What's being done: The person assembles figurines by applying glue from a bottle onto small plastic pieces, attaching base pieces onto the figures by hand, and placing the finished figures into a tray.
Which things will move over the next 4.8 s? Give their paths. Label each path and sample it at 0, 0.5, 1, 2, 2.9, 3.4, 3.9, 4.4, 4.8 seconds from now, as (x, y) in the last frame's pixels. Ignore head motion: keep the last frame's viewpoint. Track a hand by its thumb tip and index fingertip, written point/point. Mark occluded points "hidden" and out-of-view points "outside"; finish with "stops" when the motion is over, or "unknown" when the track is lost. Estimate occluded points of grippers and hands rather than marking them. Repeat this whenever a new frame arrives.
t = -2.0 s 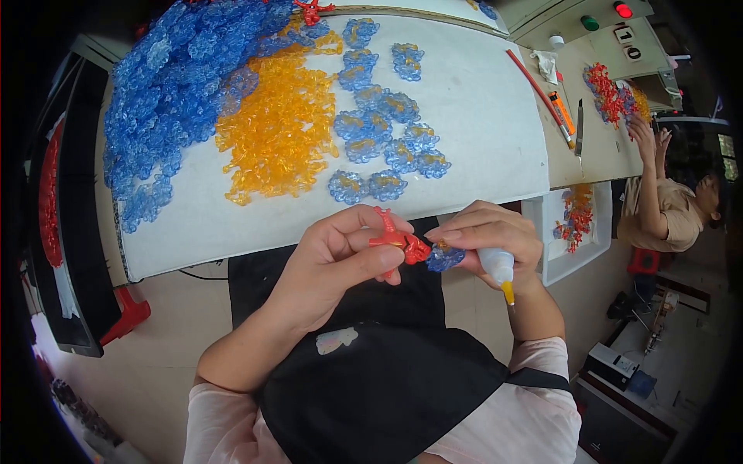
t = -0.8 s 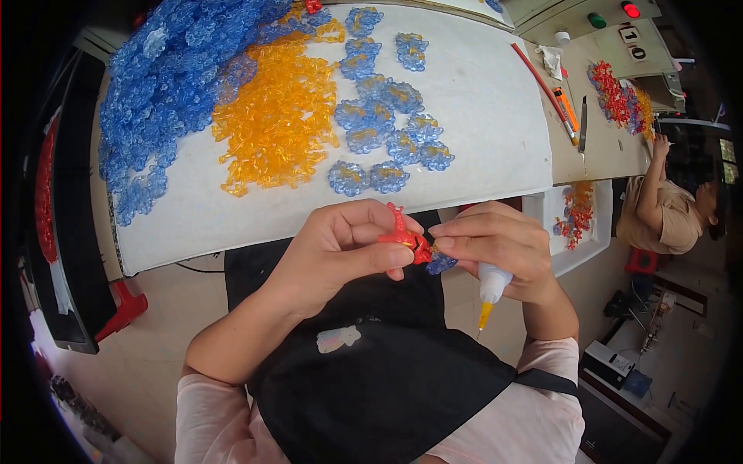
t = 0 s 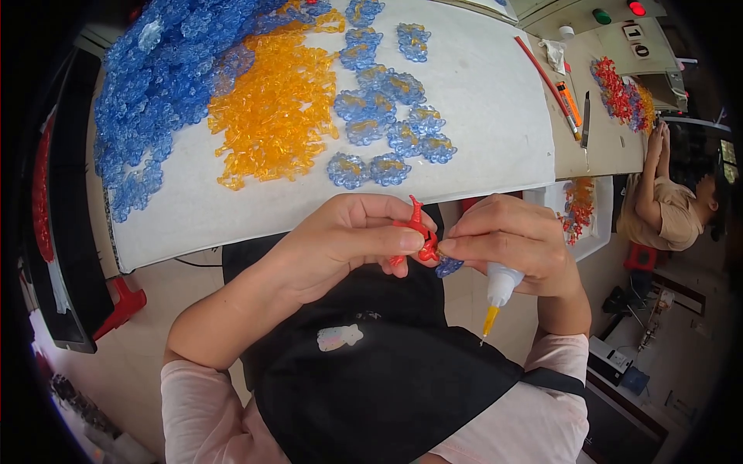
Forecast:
white glue bottle with yellow nozzle: (503, 280) (508, 256) (499, 258) (506, 275) (489, 280) (478, 206) (480, 217) (477, 241) (511, 240)
red plastic figure: (419, 237) (428, 217) (419, 208) (427, 221) (399, 210) hidden hidden hidden hidden
translucent blue base piece: (449, 264) (456, 245) (445, 243) (452, 258) (427, 260) hidden hidden hidden hidden
red plastic figure: outside outside outside outside outside outside outside outside (341, 30)
left hand: (417, 235)/(430, 230) (431, 227)/(437, 215) (427, 236)/(432, 213) (430, 253)/(442, 224) (413, 246)/(418, 222) unknown
right hand: (464, 264)/(455, 247) (472, 248)/(462, 231) (458, 246)/(453, 227) (462, 260)/(459, 242) (442, 253)/(433, 239) (434, 200)/(427, 171) (440, 205)/(441, 180) (429, 233)/(435, 208) (476, 235)/(500, 206)

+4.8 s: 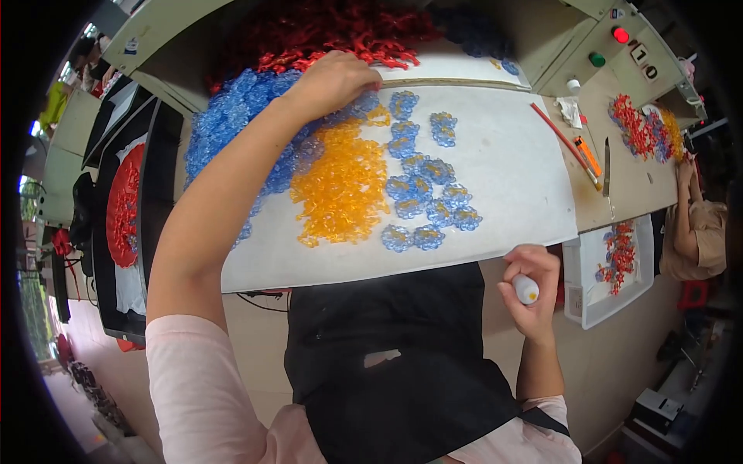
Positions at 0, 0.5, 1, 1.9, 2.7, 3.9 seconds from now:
white glue bottle with yellow nozzle: (526, 289) (537, 269) (528, 311) (514, 313) (521, 309) (482, 130)
red plastic figure: (387, 127) (427, 213) (437, 257) (439, 259) (441, 261) (387, 224)
left hand: (363, 87)/(377, 76) (427, 222)/(426, 199) (437, 271)/(441, 241) (442, 272)/(445, 244) (438, 265)/(445, 246) (370, 225)/(389, 209)
right hand: (499, 287)/(514, 261) (518, 289)/(543, 253) (495, 338)/(545, 301) (479, 334)/(524, 301) (486, 334)/(532, 298) (476, 144)/(462, 124)

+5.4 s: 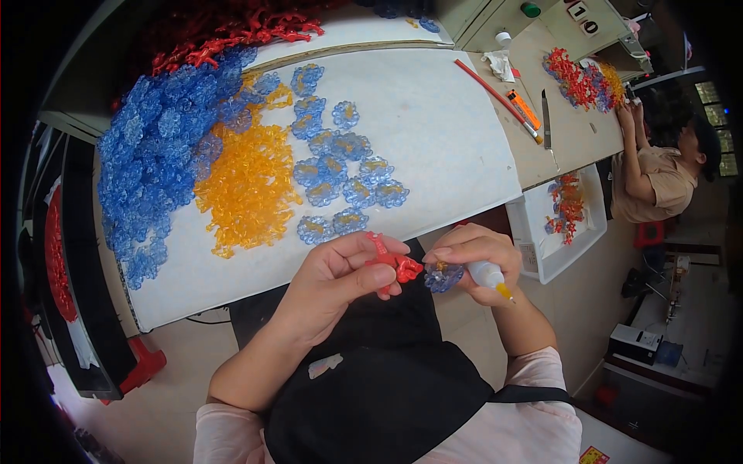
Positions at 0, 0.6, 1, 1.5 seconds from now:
translucent blue base piece: (442, 276) (433, 279) (432, 284) (427, 284)
left hand: (391, 270)/(402, 251) (398, 280)/(406, 256) (402, 287)/(405, 261) (405, 287)/(408, 264)

